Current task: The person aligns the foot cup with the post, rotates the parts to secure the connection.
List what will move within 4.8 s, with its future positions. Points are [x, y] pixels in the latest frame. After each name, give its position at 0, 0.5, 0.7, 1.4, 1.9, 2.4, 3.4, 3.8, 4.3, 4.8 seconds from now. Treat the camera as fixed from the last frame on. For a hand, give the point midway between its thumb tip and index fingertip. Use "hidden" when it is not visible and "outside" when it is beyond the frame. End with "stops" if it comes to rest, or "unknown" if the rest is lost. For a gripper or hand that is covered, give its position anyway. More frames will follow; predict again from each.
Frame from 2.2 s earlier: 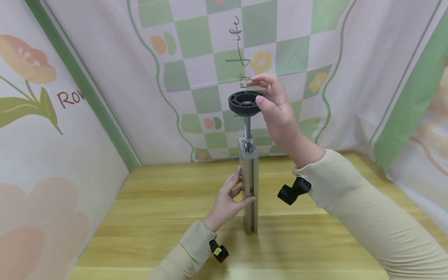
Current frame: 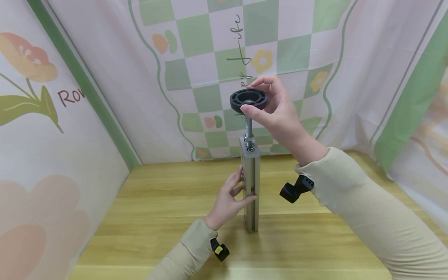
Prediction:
right hand: [257, 98] [255, 98] [255, 98] [262, 86] [260, 89] [258, 92] [257, 97] [257, 96] [258, 96] [263, 84]

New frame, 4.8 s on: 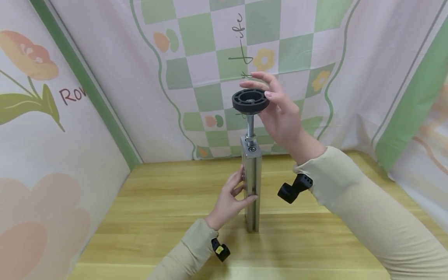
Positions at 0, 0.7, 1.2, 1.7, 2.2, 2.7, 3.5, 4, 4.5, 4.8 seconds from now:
right hand: [266, 83] [266, 86] [263, 90] [262, 91] [263, 93] [264, 95] [263, 96] [267, 85] [262, 84] [261, 87]

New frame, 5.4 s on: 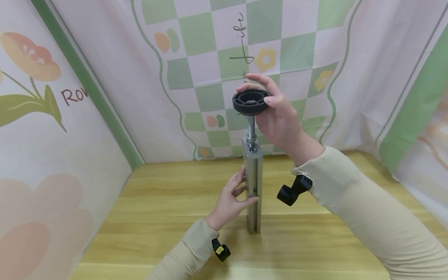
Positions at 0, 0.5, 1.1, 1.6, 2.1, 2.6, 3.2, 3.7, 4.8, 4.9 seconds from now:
right hand: [262, 88] [262, 89] [261, 93] [261, 92] [261, 96] [262, 98] [270, 91] [266, 85] [263, 91] [263, 91]

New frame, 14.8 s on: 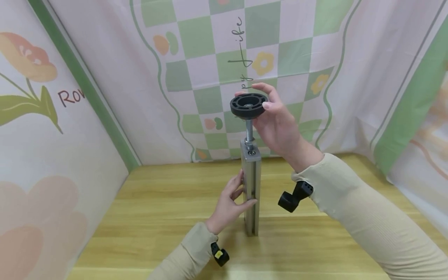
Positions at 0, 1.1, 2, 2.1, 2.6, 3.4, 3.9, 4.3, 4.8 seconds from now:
right hand: [266, 94] [270, 99] [262, 100] [261, 100] [260, 102] [262, 90] [260, 95] [261, 98] [265, 100]

